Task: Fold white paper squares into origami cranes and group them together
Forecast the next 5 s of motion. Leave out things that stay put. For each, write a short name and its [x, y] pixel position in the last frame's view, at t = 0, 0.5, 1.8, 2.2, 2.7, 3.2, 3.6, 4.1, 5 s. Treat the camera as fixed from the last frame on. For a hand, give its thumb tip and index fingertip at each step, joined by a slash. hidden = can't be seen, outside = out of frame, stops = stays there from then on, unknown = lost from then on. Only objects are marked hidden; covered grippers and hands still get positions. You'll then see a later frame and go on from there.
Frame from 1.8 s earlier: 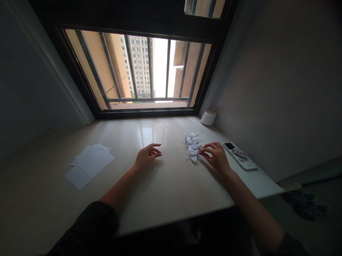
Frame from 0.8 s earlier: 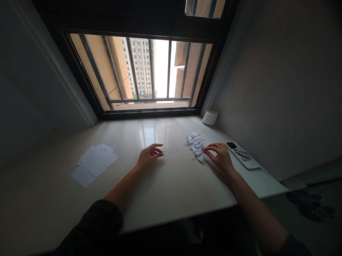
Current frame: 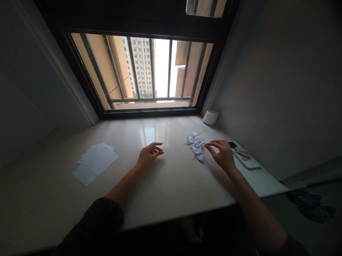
white paper square: [99, 158] [99, 158] [144, 140] [146, 140] [151, 142] [154, 145] stops
left hand: [164, 152]/[163, 145] [137, 138]/[137, 136] [147, 139]/[146, 136] [142, 139]/[148, 138] [153, 143]/[156, 143] [151, 142]/[151, 138] [154, 145]/[154, 142] [153, 144]/[152, 139] [154, 144]/[152, 139]
right hand: [207, 146]/[206, 145] [150, 151]/[148, 149] [150, 148]/[155, 143] [149, 150]/[153, 139] [158, 142]/[158, 141] stops

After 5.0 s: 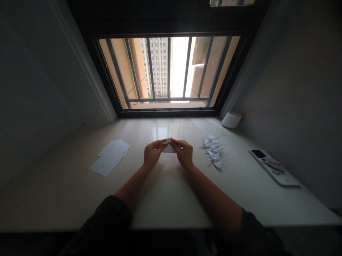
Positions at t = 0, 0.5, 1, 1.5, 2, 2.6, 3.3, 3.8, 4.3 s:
white paper square: [169, 146] [166, 148] [167, 141] [169, 141] [165, 141] [166, 141] [165, 141] [167, 146] [167, 146]
left hand: [167, 144]/[166, 139] [167, 146]/[165, 141] [163, 141]/[161, 141] [164, 143]/[163, 145] [160, 140]/[159, 144] [162, 141]/[158, 148] [168, 145]/[167, 135] [166, 147]/[170, 147] [165, 147]/[171, 148]
right hand: [171, 143]/[171, 139] [169, 145]/[168, 140] [169, 143]/[179, 134] [166, 144]/[166, 144] [167, 144]/[167, 146] [169, 142]/[169, 144] [172, 143]/[171, 144] [171, 147]/[169, 147] [171, 147]/[169, 147]

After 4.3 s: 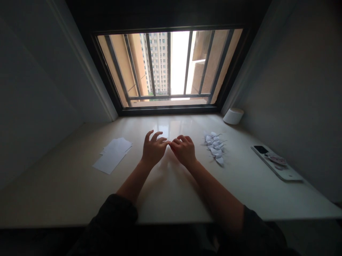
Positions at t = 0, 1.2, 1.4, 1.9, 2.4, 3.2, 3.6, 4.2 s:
white paper square: [168, 143] [167, 140] [165, 143] [164, 143] [163, 142] [157, 138] [156, 138] [146, 138]
left hand: [167, 144]/[172, 145] [160, 137]/[162, 133] [165, 138]/[165, 132] [167, 141]/[167, 140] [167, 140]/[166, 138] [160, 134]/[160, 134] [157, 132]/[157, 133] [146, 129]/[146, 131]

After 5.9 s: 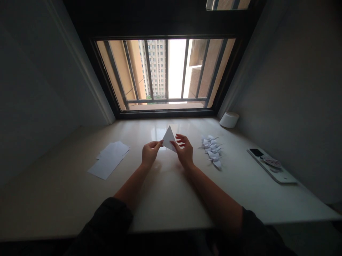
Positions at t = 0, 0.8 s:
right hand: [173, 142]/[176, 136] [167, 146]/[167, 142]

